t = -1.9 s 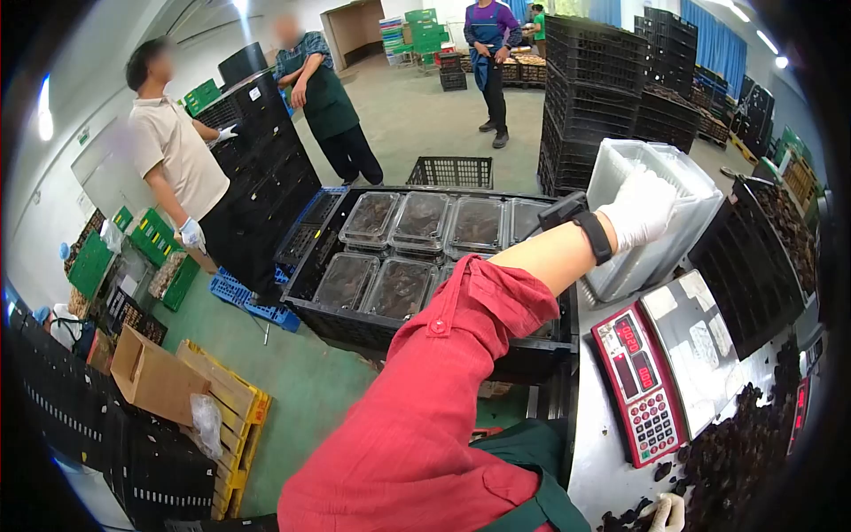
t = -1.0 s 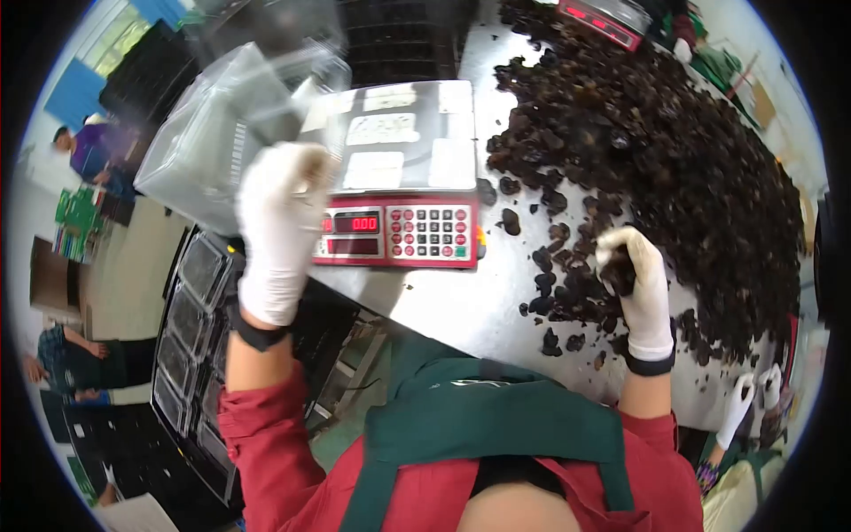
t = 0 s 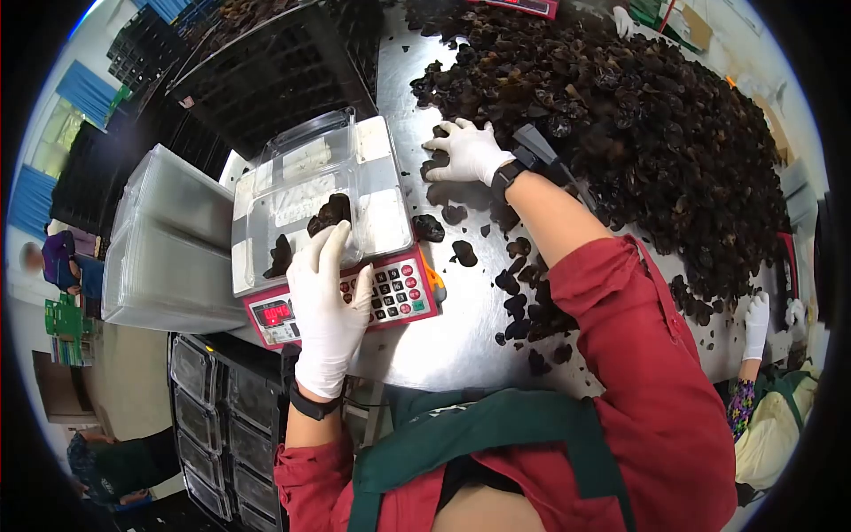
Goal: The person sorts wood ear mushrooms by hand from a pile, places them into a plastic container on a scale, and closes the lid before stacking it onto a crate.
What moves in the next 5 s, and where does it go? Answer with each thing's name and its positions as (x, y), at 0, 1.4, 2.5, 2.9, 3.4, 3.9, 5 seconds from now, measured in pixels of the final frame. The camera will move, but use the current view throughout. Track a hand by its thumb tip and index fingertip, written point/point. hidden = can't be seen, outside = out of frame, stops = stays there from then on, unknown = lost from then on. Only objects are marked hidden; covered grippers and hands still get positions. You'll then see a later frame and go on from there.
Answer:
left hand: (354, 266)/(349, 227) (455, 234)/(455, 206) (499, 343)/(508, 302) (498, 337)/(507, 298) (539, 184)/(540, 162) (521, 180)/(517, 168) (586, 223)/(577, 211)
right hand: (433, 176)/(430, 146) (524, 189)/(521, 173) (583, 195)/(583, 185) (619, 209)/(618, 199) (648, 215)/(634, 208) (692, 364)/(688, 354) (670, 236)/(664, 224)

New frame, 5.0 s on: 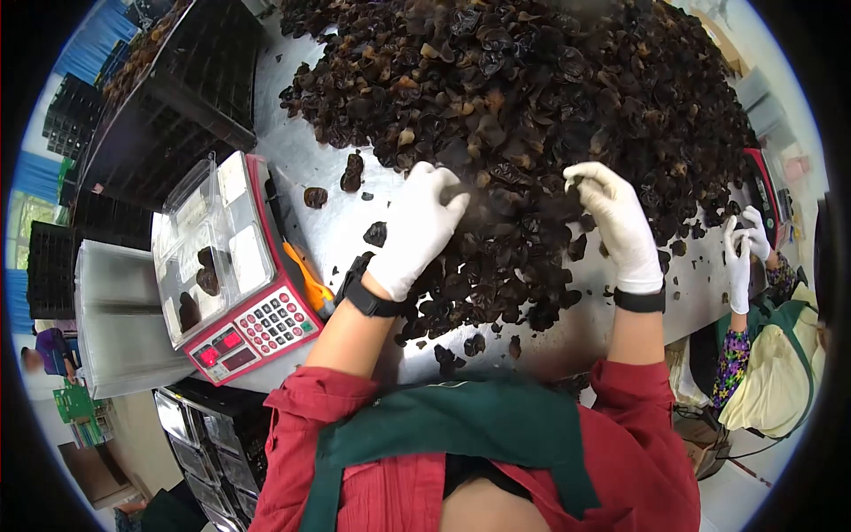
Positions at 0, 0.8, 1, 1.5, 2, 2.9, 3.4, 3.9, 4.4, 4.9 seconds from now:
handful of dark wood ear mushrooms: hidden (351, 160) (365, 169) (442, 168) (532, 246) (410, 154) (421, 159) (435, 166) (456, 234) (477, 277)
left hand: (466, 198)/(453, 186) (359, 161)/(344, 145) (365, 176)/(354, 165) (461, 173)/(458, 148) (551, 265)/(563, 246) (431, 154)/(413, 146) (483, 142)/(480, 122) (443, 125)/(451, 127) (470, 209)/(483, 205) (506, 288)/(503, 282)
right hand: (576, 189)/(568, 176) (501, 133)/(512, 137) (530, 142)/(544, 145) (483, 155)/(485, 155) (590, 283)/(592, 285) (539, 146)/(538, 134) (585, 156)/(582, 170) (556, 156)/(568, 158) (493, 195)/(495, 191) (541, 265)/(554, 268)

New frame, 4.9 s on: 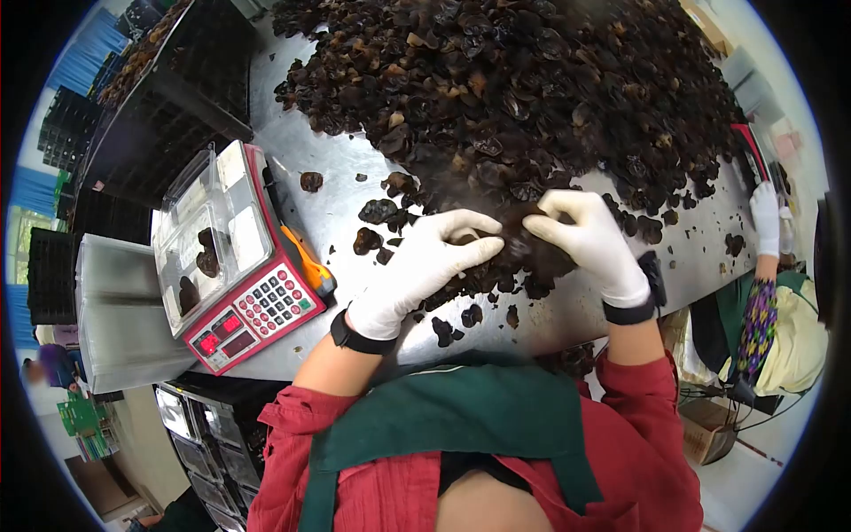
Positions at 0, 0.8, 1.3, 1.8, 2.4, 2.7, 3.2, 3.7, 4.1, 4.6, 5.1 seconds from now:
handful of dark wood ear mushrooms: (468, 239) (436, 204) (464, 156) (232, 290) (164, 283) (180, 280) stops
handful of dark wood ear mushrooms: hidden (583, 208) (550, 179) (406, 182) (282, 220) (243, 236) (200, 255) stops
handful of dark wood ear mushrooms: hidden hidden hidden hidden hidden hidden hidden (424, 199) (363, 209) (347, 243) (360, 252)
handful of dark wood ear mushrooms: hidden hidden hidden hidden hidden hidden hidden hidden (498, 242) (508, 216) (513, 207)
left hand: (497, 247)/(494, 243) (443, 205)/(444, 190) (479, 160)/(479, 149) (250, 272)/(255, 264) (175, 277)/(161, 257) (182, 277)/(163, 250) (332, 240)/(337, 200) (417, 193)/(413, 181) (357, 212)/(357, 200) (324, 228)/(339, 207) (354, 213)/(362, 228)
right hand: (530, 224)/(543, 228) (577, 210)/(582, 199) (549, 188)/(549, 178) (374, 177)/(368, 181) (185, 274)/(184, 262) (197, 241)/(194, 225) (521, 178)/(508, 146) (546, 197)/(532, 158) (500, 247)/(492, 227) (510, 208)/(499, 198) (498, 179)/(498, 191)

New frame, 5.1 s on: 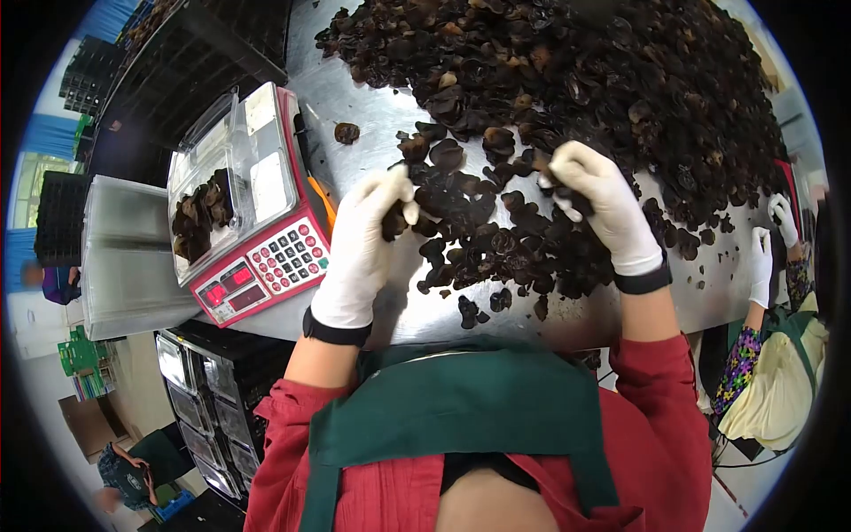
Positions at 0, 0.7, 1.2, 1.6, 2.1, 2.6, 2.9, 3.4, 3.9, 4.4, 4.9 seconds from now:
clear plastic clamshell container: (207, 197) (207, 197) (207, 197) (207, 197) (207, 197) (195, 207) (194, 204) (181, 214) (173, 228) (211, 191) (216, 192)
handful of dark wood ear mushrooms: (396, 215) (501, 147) (423, 155) (358, 246) (168, 226) (165, 231) (174, 216) (171, 241) (171, 241) (200, 208) (199, 222)
handful of dark wood ear mushrooms: (569, 194) (596, 187) (527, 206) (527, 197) (188, 198) (183, 193) (189, 192) (192, 207) (188, 220) (224, 179) (226, 179)
left hand: (396, 172)/(402, 190) (501, 140)/(500, 126) (449, 145)/(449, 138) (387, 238)/(387, 231) (167, 209)/(165, 204) (172, 218)/(148, 197) (183, 201)/(166, 186) (125, 231)/(148, 200) (122, 250)/(128, 219) (208, 217)/(181, 189) (389, 229)/(395, 200)
right hand: (558, 161)/(554, 174) (584, 192)/(580, 188) (534, 214)/(526, 190) (526, 202)/(520, 191) (194, 202)/(188, 191) (165, 183)/(177, 174) (162, 172)/(171, 168) (196, 220)/(190, 208) (211, 207)/(200, 202) (435, 168)/(424, 155) (453, 197)/(443, 185)

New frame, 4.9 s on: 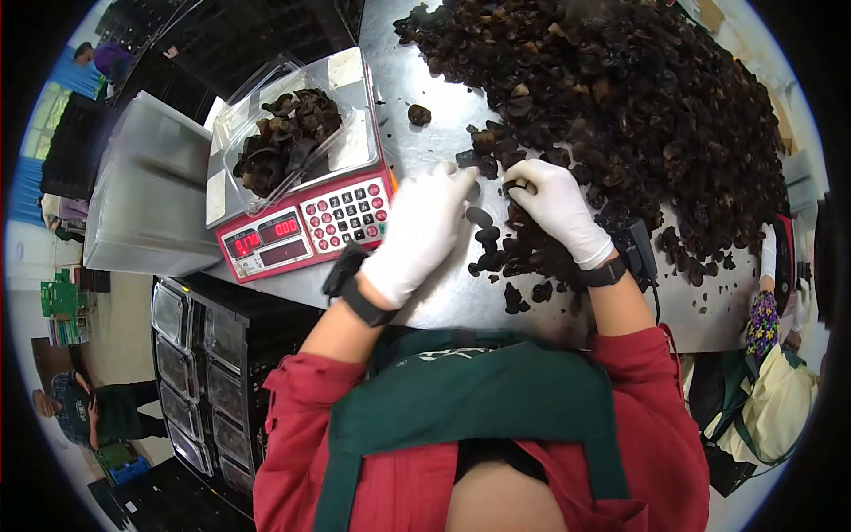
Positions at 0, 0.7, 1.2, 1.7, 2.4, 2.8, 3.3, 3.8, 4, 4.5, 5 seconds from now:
clear plastic clamshell container: (283, 133) (283, 133) (283, 133) (304, 134) (279, 139) (277, 141) (282, 131) (313, 188) (290, 213) (204, 377) (173, 365)
small clump of wood ear mushrooms: (519, 186) (404, 81) (287, 112) (287, 112) hidden hidden hidden hidden hidden hidden hidden
left hand: (462, 204)/(475, 178) (245, 134)/(235, 126) (182, 137)/(189, 121) (222, 127)/(203, 127) (230, 206)/(218, 154) (231, 205)/(218, 162) (245, 195)/(231, 166) (276, 272)/(234, 236) (255, 313)/(227, 277) (192, 409)/(187, 385) (97, 261)/(75, 243)
right hand: (517, 190)/(510, 177) (387, 66)/(380, 65) (302, 57)/(298, 57) (280, 169)/(272, 156) (297, 172)/(275, 172) (345, 77)/(356, 67) (344, 116)/(338, 102) (408, 190)/(387, 134) (374, 218)/(352, 152) (297, 293)/(287, 230) (427, 231)/(399, 189)

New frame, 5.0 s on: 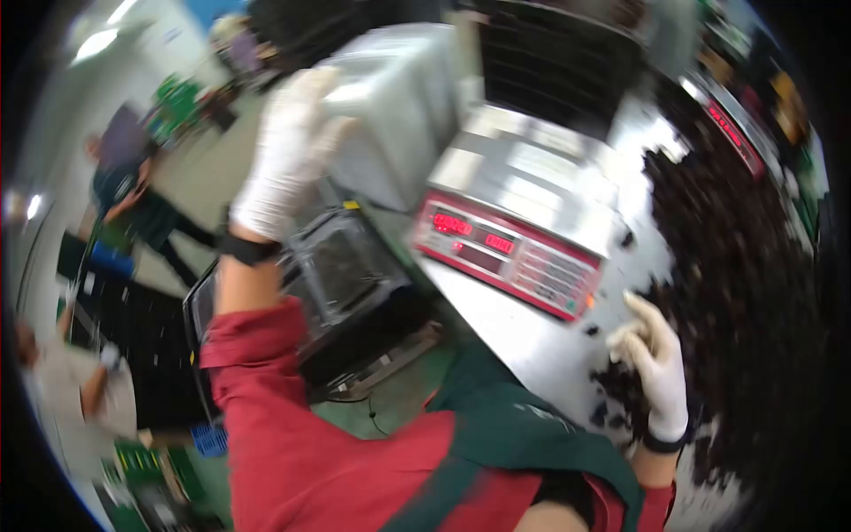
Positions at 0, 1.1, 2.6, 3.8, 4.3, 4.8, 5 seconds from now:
clear plastic clamshell container: (362, 73) (540, 170) (523, 154) stops
handful of dark wood ear mushrooms: hidden hidden hidden (706, 354) (714, 362) (689, 382) (699, 352)
handful of dark wood ear mushrooms: hidden hidden hidden (731, 443) (709, 402) (698, 437) (710, 440)
left hand: (343, 113)/(335, 75) (569, 247)/(582, 220) (612, 469)/(630, 473) (704, 358)/(715, 346) (715, 376)/(718, 375) (686, 386)/(696, 379) (702, 364)/(706, 356)
right hand: (627, 338)/(627, 298) (693, 294)/(692, 283) (629, 522)/(625, 512) (741, 445)/(736, 430) (707, 407)/(715, 398) (695, 438)/(703, 431) (707, 434)/(713, 427)

